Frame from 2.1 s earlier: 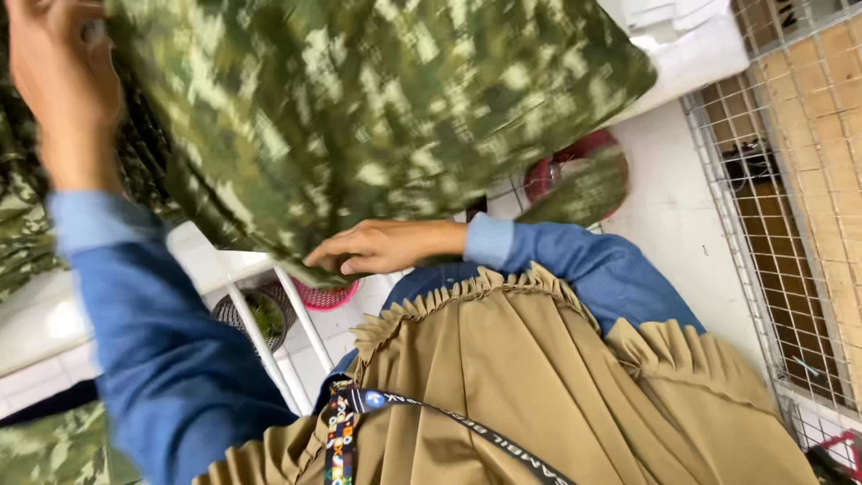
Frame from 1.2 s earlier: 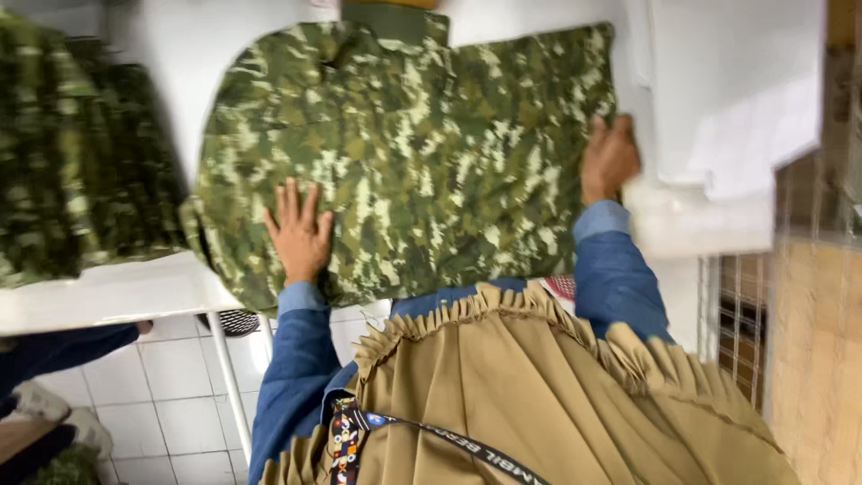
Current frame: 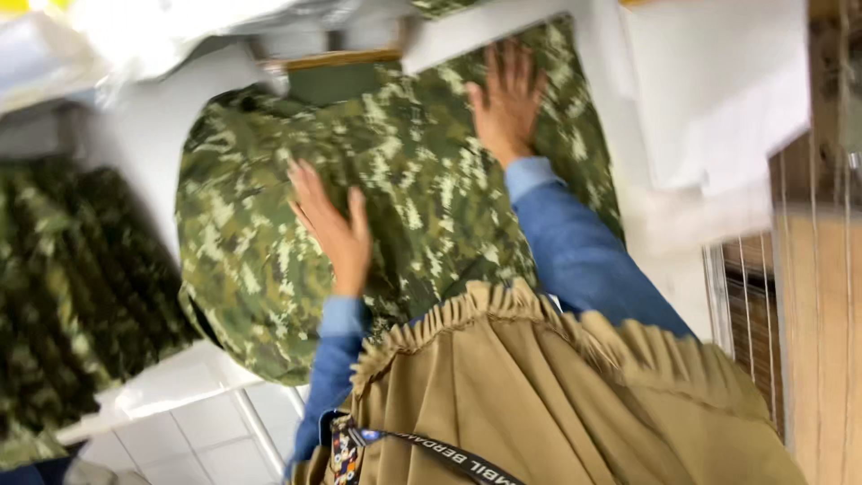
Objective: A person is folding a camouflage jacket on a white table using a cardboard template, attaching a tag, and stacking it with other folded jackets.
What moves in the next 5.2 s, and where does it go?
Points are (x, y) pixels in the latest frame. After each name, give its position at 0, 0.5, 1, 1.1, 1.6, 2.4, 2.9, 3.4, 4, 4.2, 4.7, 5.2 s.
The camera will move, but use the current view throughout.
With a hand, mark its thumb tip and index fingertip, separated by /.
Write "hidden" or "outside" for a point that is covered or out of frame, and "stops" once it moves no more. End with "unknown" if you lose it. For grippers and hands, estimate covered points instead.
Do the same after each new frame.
green camouflage jacket: (401, 202) (406, 213) (371, 226) (371, 226) (371, 226) (371, 226) (371, 226) (371, 226) (371, 226) (371, 226) (365, 235) (316, 280)
white cardboard template: (721, 88) (721, 88) (718, 76) (664, 72) (417, 220) (283, 282) (281, 284) stops
left hand: (358, 199)/(312, 172) (398, 224)/(374, 195) (440, 239)/(387, 201) (516, 276)/(459, 220) (313, 327)/(330, 320) (229, 373)/(196, 384) (282, 309)/(246, 301) (282, 300)/(253, 288) (290, 295)/(253, 277) (290, 295)/(254, 278) stops
right hand: (465, 86)/(488, 45) (614, 92)/(662, 60) (656, 101)/(664, 55) (596, 128)/(594, 60) (500, 173)/(508, 144) (335, 242)/(339, 210) (374, 264)/(380, 250) (367, 267)/(378, 264) (374, 276)/(368, 259) (377, 280)/(373, 255) (316, 147)/(302, 132) (269, 213)/(301, 204)

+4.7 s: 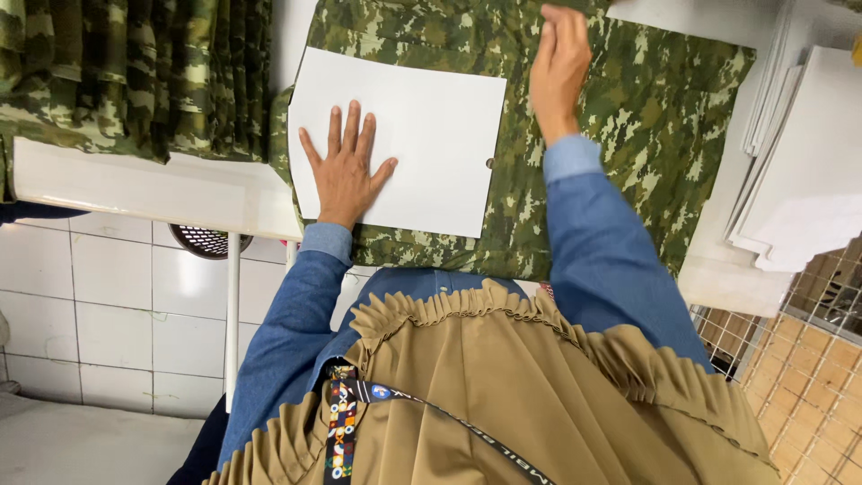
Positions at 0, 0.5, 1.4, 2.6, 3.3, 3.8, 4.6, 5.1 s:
green camouflage jacket: (519, 141) (506, 144) (481, 181) (502, 184) (517, 179) (506, 187) (514, 177) (509, 196)
left hand: (398, 164)/(373, 119) (399, 166)/(375, 118) (363, 151)/(366, 135) (496, 155)/(466, 99) (473, 149)/(474, 137) (475, 154)/(467, 147) (472, 148)/(462, 149) (478, 154)/(464, 149)
right hand: (545, 29)/(544, 6) (539, 47)/(558, 61) (423, 219)/(416, 210) (465, 225)/(463, 228) (530, 193)/(517, 178) (601, 156)/(624, 172) (600, 111)/(637, 80) (615, 244)/(628, 224)

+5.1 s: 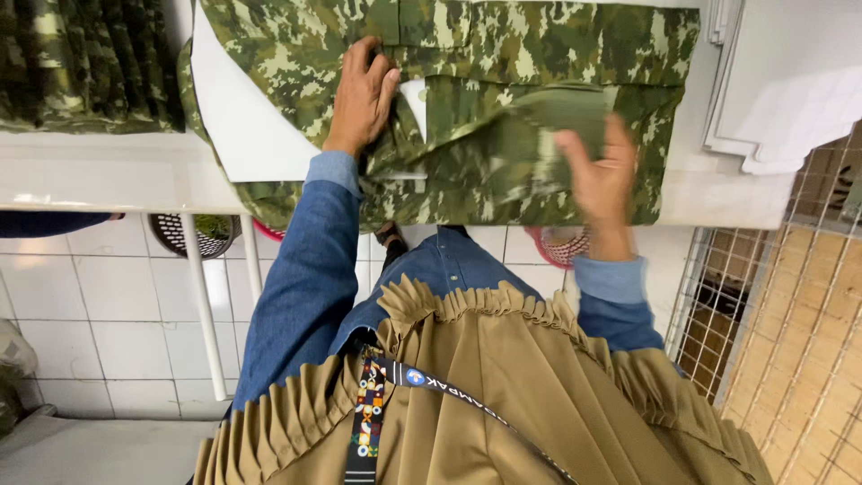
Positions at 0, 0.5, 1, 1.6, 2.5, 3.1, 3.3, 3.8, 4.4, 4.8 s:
green camouflage jacket: (438, 108) (441, 115) (449, 111) (463, 74) (460, 81) (448, 95) (431, 81) (443, 78) (446, 78) (469, 74)
left hand: (398, 67)/(389, 70) (349, 158)/(358, 142) (338, 121)/(340, 135) (353, 88)/(350, 84) (344, 105)/(334, 114) (327, 98)/(320, 91) (322, 130)/(319, 111) (315, 113)/(308, 120) (317, 140)/(298, 117) (334, 35)/outside
right hand: (561, 139)/(574, 114) (585, 231)/(577, 215) (552, 95)/(573, 57) (384, 6)/outside (390, 215)/(398, 223) (427, 138)/(412, 148) (425, 37)/(428, 45) (453, 77)/(465, 78) (429, 123)/(435, 126) (388, 112)/(422, 119)

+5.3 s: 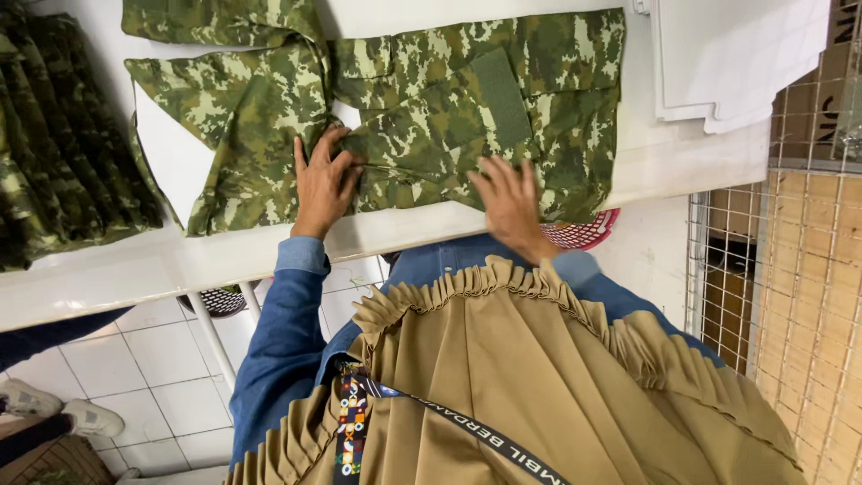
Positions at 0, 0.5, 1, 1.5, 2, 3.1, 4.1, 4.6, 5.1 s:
green camouflage jacket: (391, 121) (390, 127) (388, 111) (364, 116) (329, 122) (328, 120) (358, 111) (385, 109) (366, 128)
left hand: (364, 172)/(361, 166) (352, 160)/(348, 162) (348, 161)/(349, 152) (349, 153)/(345, 143) (355, 157)/(291, 131) (234, 181)/(218, 165) (236, 147)/(221, 166) (226, 160)/(219, 170) (226, 167)/(218, 179)
right hand: (494, 209)/(472, 176) (608, 87)/(614, 103) (607, 57)/(612, 70) (442, 98)/(439, 71) outside (218, 158)/(225, 143) (194, 132)/(215, 119) outside outside

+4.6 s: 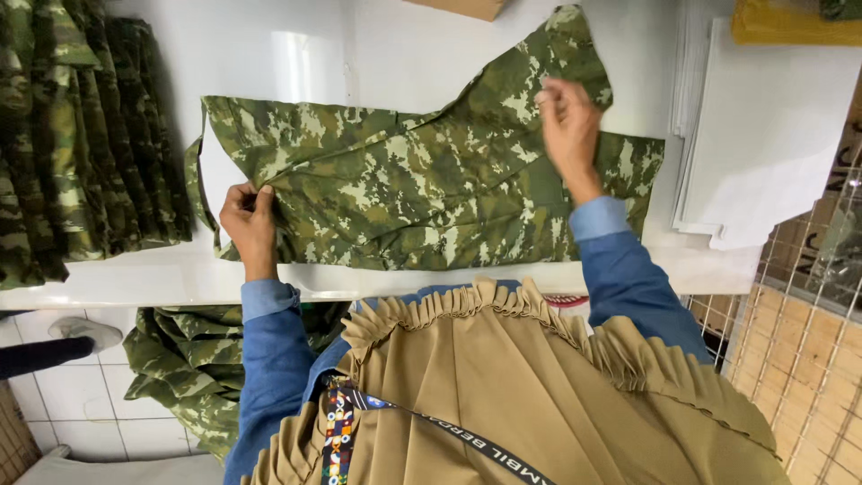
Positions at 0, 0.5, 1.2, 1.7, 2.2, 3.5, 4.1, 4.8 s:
green camouflage jacket: (431, 182) (407, 191) (379, 200) (357, 196) (357, 205) (360, 202) (395, 194) (419, 192)
small clear plastic clip: hidden hidden (306, 181) (255, 203) (240, 207) (260, 201) (262, 194) (262, 194)
left hand: (267, 196)/(258, 204) (265, 201)/(255, 212) (269, 200)/(259, 199) (264, 212)/(257, 200) (260, 214)/(249, 200) (262, 212)/(247, 204) (313, 232)/(308, 221) (376, 233)/(372, 200)
right hand: (540, 104)/(540, 92) outside (326, 173)/(326, 176) (284, 207)/(266, 204) (255, 207)/(253, 202) (265, 185)/(266, 196) (507, 119)/(529, 91) (404, 229)/(418, 232)

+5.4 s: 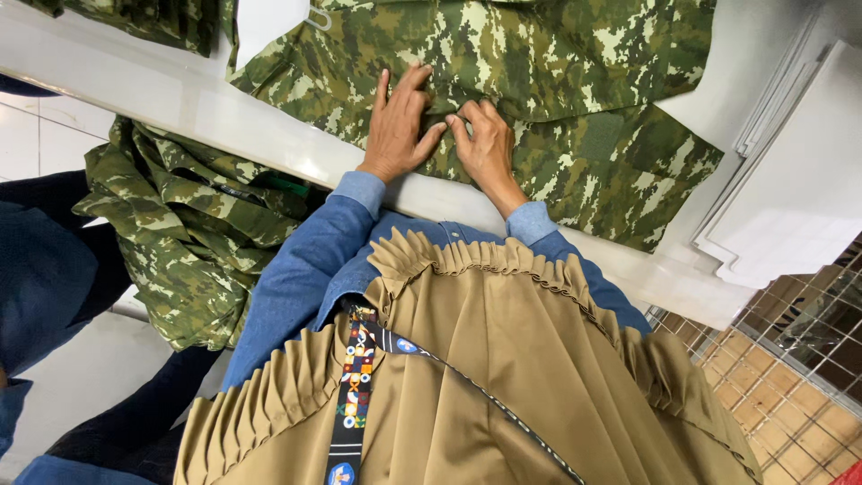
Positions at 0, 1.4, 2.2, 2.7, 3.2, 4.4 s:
green camouflage jacket: (478, 88) (482, 109) (483, 125) (473, 103) stops
left hand: (432, 117)/(426, 111) (440, 104)/(421, 116) (410, 89)/(369, 75) (545, 237)/(556, 183) (542, 237)/(541, 202) (489, 188)/(518, 152)
right hand: (452, 120)/(463, 131) (686, 221)/(677, 213) (655, 151)/(667, 152) (624, 135)/(664, 110) (578, 90)/(586, 93) (657, 196)/(678, 196)

